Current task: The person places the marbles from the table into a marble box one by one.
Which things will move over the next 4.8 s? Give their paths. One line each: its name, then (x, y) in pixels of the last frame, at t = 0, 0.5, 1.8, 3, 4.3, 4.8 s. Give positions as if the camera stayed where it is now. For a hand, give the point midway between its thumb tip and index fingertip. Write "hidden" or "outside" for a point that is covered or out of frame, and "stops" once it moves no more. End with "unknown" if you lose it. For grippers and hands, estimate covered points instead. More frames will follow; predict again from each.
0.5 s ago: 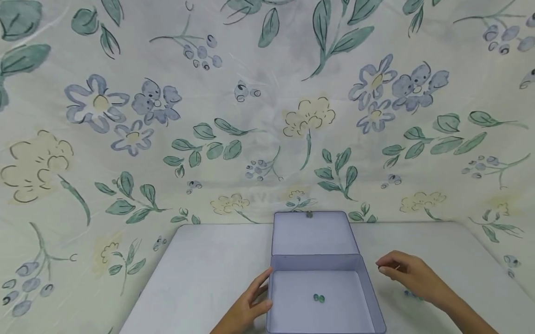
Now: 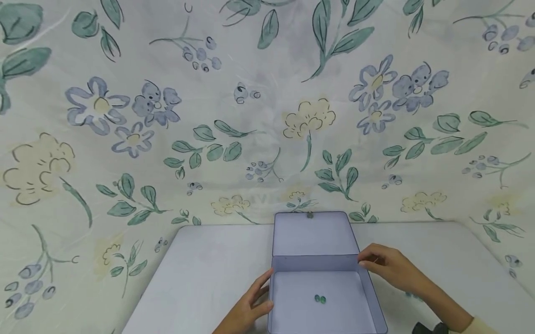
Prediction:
dark blue marble: (359, 261) (342, 258) (300, 266) (291, 282) (295, 293) (298, 296)
right hand: (344, 260) (327, 258) (287, 265) (274, 281) (279, 291) (280, 293)

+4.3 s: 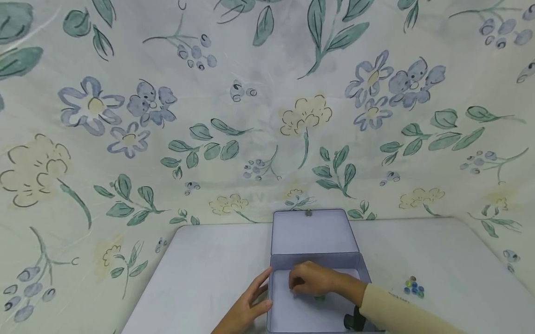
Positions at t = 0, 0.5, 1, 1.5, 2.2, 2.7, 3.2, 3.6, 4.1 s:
dark blue marble: (293, 290) (297, 293) (298, 293) (298, 296) (317, 301) stops
right hand: (278, 289) (280, 291) (281, 292) (281, 292) (278, 280) (316, 250) (352, 250) (371, 259) (393, 271)

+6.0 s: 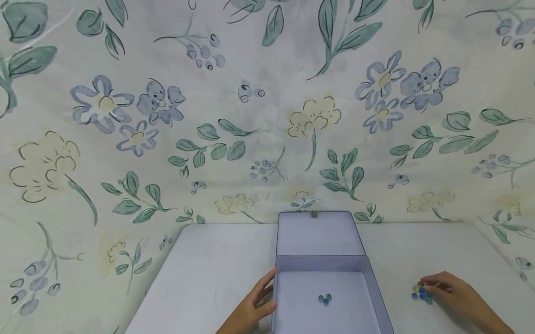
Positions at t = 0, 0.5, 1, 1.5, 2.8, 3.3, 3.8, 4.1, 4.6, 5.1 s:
reddish brown marble: (420, 284) (420, 284) (418, 283) (420, 282) (425, 275) (421, 273) (407, 267) (391, 262) (365, 256) (334, 256)
right hand: (404, 280) (405, 280) (403, 280) (405, 281) (408, 271) (404, 270) (389, 263) (374, 258) (349, 254) (320, 254)

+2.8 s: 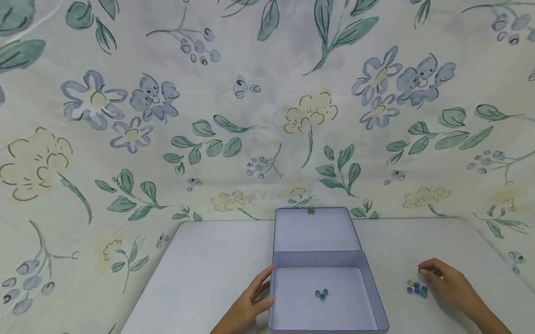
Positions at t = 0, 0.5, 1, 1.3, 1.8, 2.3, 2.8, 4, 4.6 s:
reddish brown marble: (420, 270) (416, 268) (402, 262) (387, 258) (361, 253) (331, 252) (313, 256) (291, 273) (291, 279)
right hand: (403, 267) (399, 266) (384, 259) (370, 254) (345, 250) (316, 250) (298, 254) (277, 272) (277, 278)

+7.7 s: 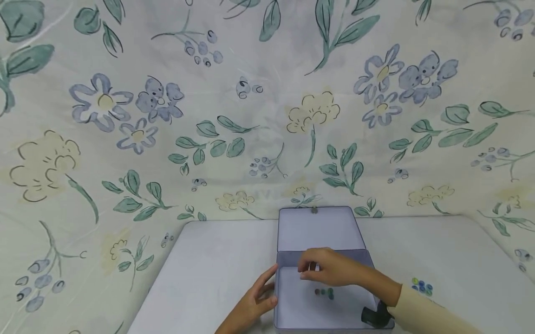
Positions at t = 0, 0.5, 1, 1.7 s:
right hand: (286, 274) (316, 264) (352, 256) (379, 259)

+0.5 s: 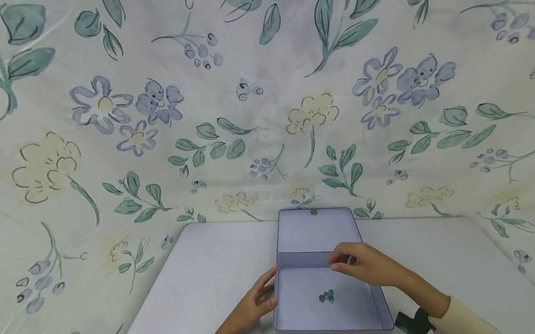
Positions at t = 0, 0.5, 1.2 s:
right hand: (316, 265) (352, 257) (378, 259)

